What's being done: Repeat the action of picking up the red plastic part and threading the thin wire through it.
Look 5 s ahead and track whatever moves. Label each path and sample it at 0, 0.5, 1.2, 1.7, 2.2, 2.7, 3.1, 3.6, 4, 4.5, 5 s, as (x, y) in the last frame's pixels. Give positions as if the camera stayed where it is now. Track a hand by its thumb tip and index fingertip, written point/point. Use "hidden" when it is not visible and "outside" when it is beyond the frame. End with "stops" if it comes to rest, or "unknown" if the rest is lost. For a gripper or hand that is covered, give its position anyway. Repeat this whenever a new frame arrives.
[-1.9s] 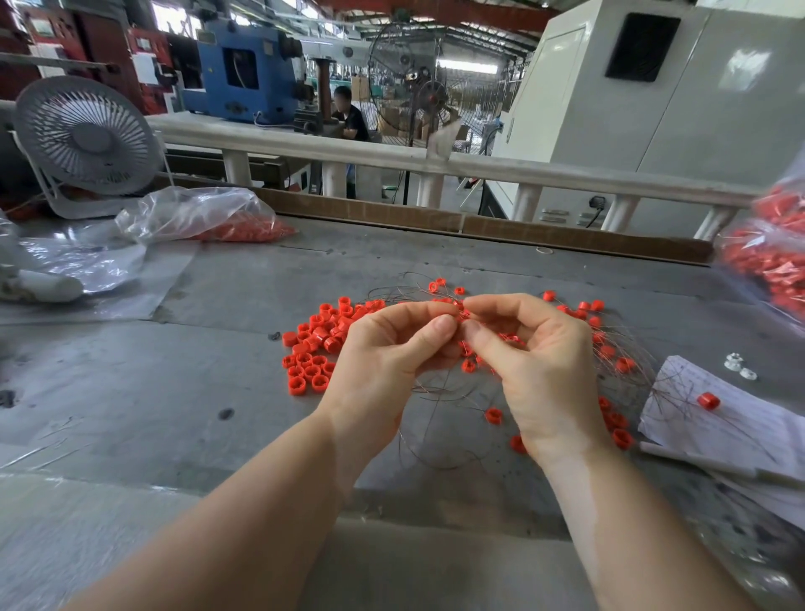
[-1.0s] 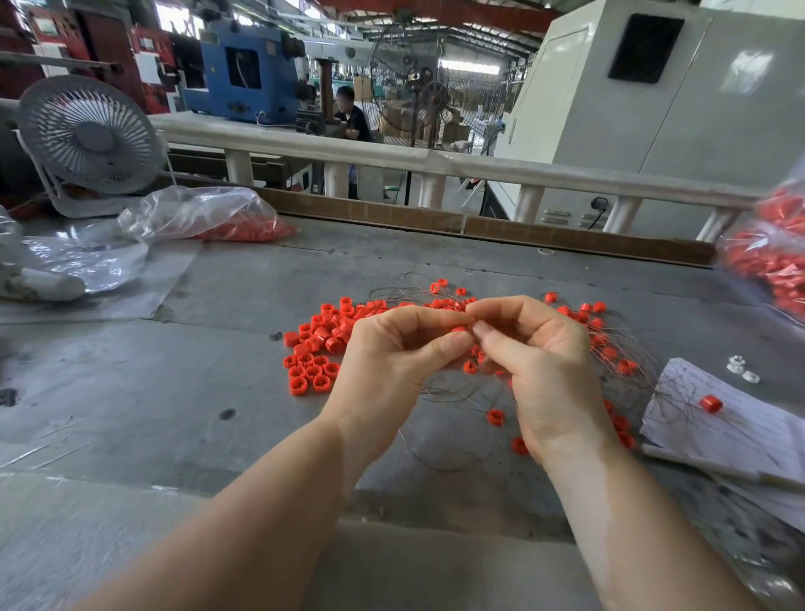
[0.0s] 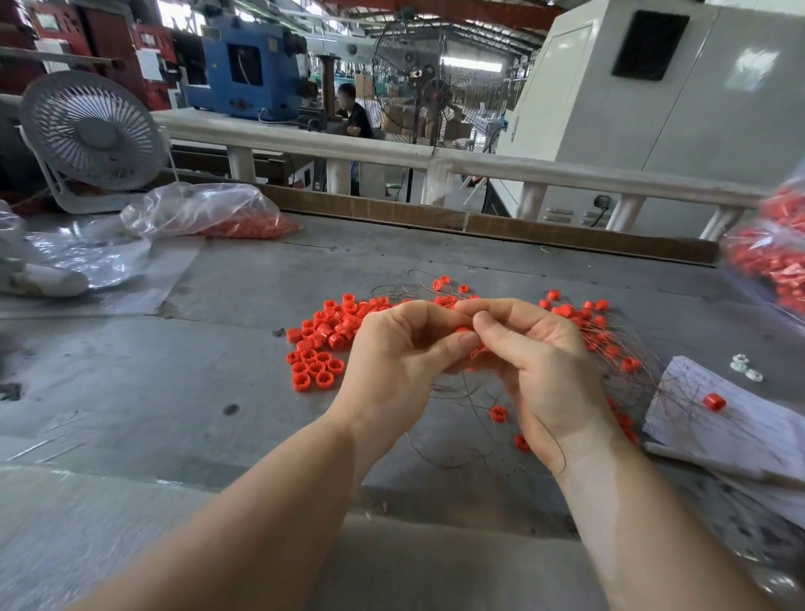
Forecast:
red plastic cap: (463, 331) (461, 311) (472, 301) (452, 306) (459, 316) (449, 328) (453, 334) hidden hidden hidden hidden
thin wire: (435, 464) (435, 462) (434, 460) (436, 463) (439, 465) (440, 465) (440, 467) (452, 397) (454, 399) (465, 429) (445, 465)
left hand: (477, 338)/(480, 327) (453, 294)/(482, 320) (473, 308)/(484, 330) (455, 303)/(479, 319) (463, 310)/(488, 325) (472, 332)/(482, 325) (473, 343)/(487, 330) (472, 336)/(491, 328) (470, 335)/(486, 327) (465, 338)/(488, 337) (471, 331)/(485, 320)
right hand: (469, 318)/(450, 316) (462, 323)/(455, 296) (484, 314)/(457, 290) (469, 317)/(458, 302) (472, 316)/(454, 304) (471, 311)/(438, 304) (463, 325)/(447, 314) (460, 325)/(445, 315) (454, 316)/(427, 331) (435, 344)/(432, 338) (441, 325)/(428, 325)

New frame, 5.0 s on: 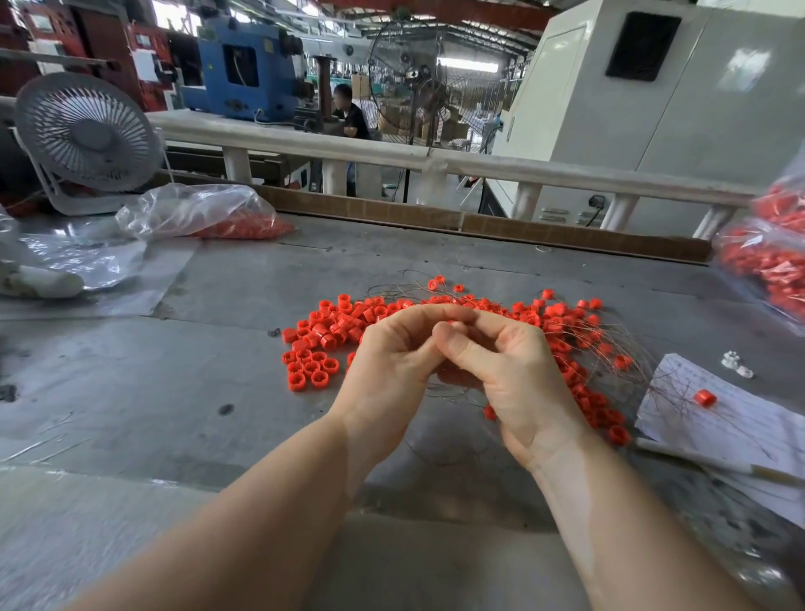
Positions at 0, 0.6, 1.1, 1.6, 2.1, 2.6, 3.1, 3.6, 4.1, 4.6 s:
red plastic cap: hidden (450, 332) (447, 316) (446, 323) (451, 315) (456, 311) (446, 324) (480, 318) (512, 314) (539, 309)
thin wire: (438, 461) (436, 464) (426, 462) (429, 463) (429, 463) (428, 463) (432, 467) (455, 386) (492, 354) (487, 349)
left hand: (463, 328)/(477, 317) (471, 336)/(477, 323) (452, 303)/(469, 323) (439, 291)/(475, 330) (418, 282)/(482, 326) (465, 325)/(458, 307) (450, 333)/(446, 327) (463, 351)/(452, 354) (450, 362)/(441, 373) (449, 361)/(437, 368)
right hand: (433, 323)/(421, 323) (459, 320)/(427, 314) (462, 312)/(432, 304) (453, 330)/(439, 303) (457, 322)/(440, 305) (465, 322)/(452, 309) (447, 324)/(448, 320) (477, 316)/(478, 319) (566, 301)/(574, 300) (541, 304)/(546, 303)

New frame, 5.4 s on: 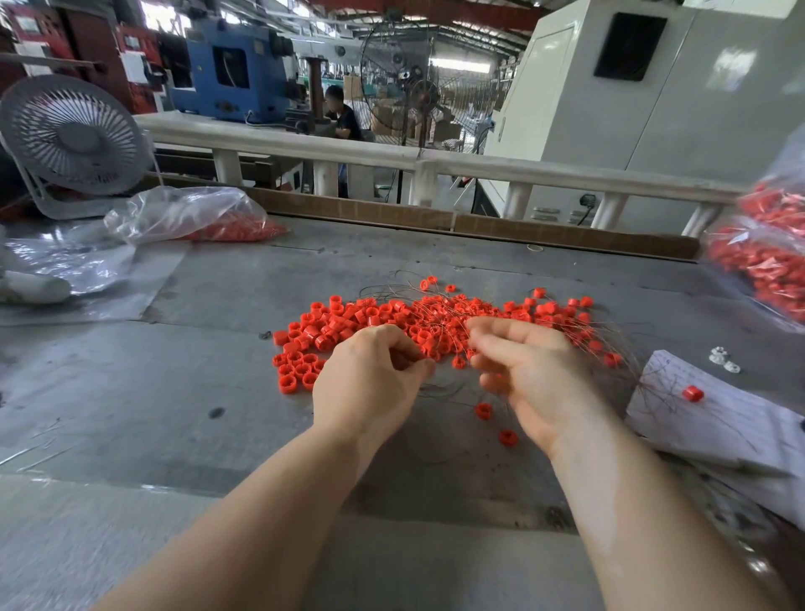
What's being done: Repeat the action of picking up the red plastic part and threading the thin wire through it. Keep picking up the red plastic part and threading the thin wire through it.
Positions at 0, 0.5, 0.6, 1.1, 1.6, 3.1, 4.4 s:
thin wire: (453, 353) (468, 339) (489, 335) hidden hidden hidden hidden
left hand: (435, 354)/(424, 356) (423, 345)/(422, 338) (412, 341)/(415, 335) (367, 326)/(376, 320) (355, 339)/(367, 314) (406, 346)/(408, 330) (417, 344)/(427, 337)
right hand: (465, 335)/(463, 325) (528, 312)/(516, 309) (549, 313)/(536, 310) (553, 321)/(566, 315) (473, 342)/(447, 326) (450, 351)/(430, 333) (464, 348)/(450, 330)

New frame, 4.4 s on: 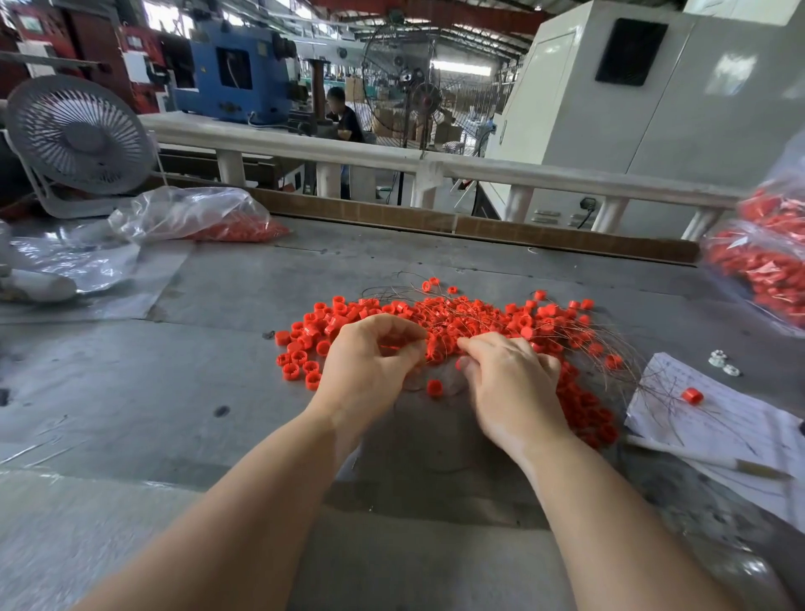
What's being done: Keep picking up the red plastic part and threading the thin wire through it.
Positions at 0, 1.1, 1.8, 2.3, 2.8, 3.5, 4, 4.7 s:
red plastic cap: hidden (447, 335) (442, 335) (440, 332) (436, 313) stops
thin wire: (440, 365) (424, 433) (409, 458) (408, 468) (424, 486) stops
left hand: (420, 345)/(430, 338) (456, 354)/(472, 320) (445, 349)/(464, 318) (450, 344)/(463, 315) (428, 327)/(452, 298) stops
right hand: (466, 349)/(452, 331) (474, 335)/(455, 315) (451, 335)/(437, 301) (459, 326)/(448, 293) (487, 307)/(470, 301) (485, 311)/(473, 308) stops

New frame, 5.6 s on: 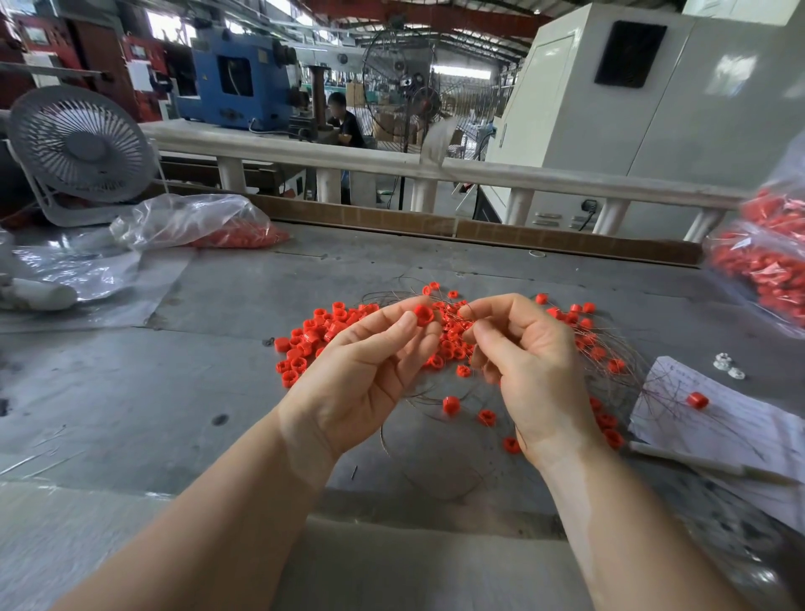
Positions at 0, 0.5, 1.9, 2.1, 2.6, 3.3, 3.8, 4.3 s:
right hand: (472, 321)/(458, 318) (463, 326)/(452, 321) (452, 326)/(445, 327) (455, 325)/(444, 322) (460, 322)/(449, 321) (447, 329)/(442, 328) (444, 325)/(433, 326) (464, 319)/(443, 324)

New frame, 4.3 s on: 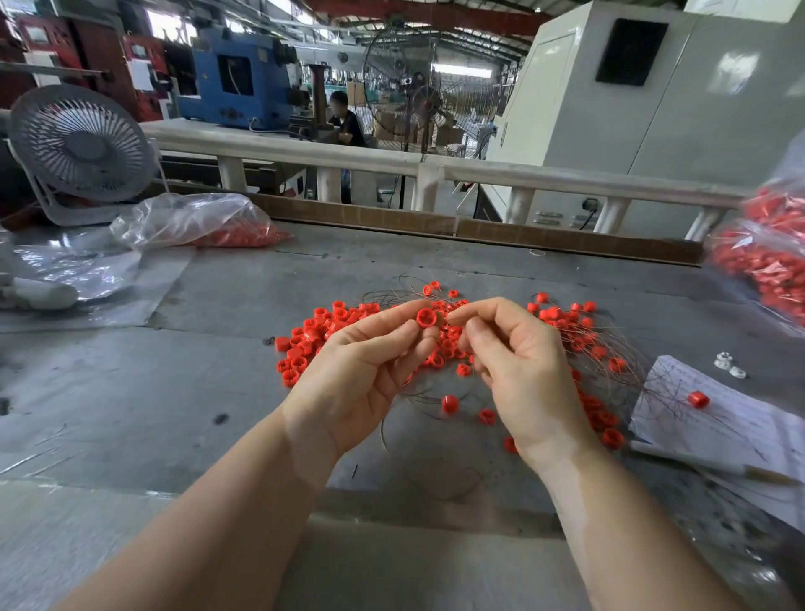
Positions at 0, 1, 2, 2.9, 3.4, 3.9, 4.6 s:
right hand: (463, 319)/(442, 324) (451, 327)/(452, 332) (451, 329)/(452, 339) (448, 332)/(446, 334) (435, 339)/(439, 340) (438, 339)/(436, 347) (495, 359)/(474, 346)

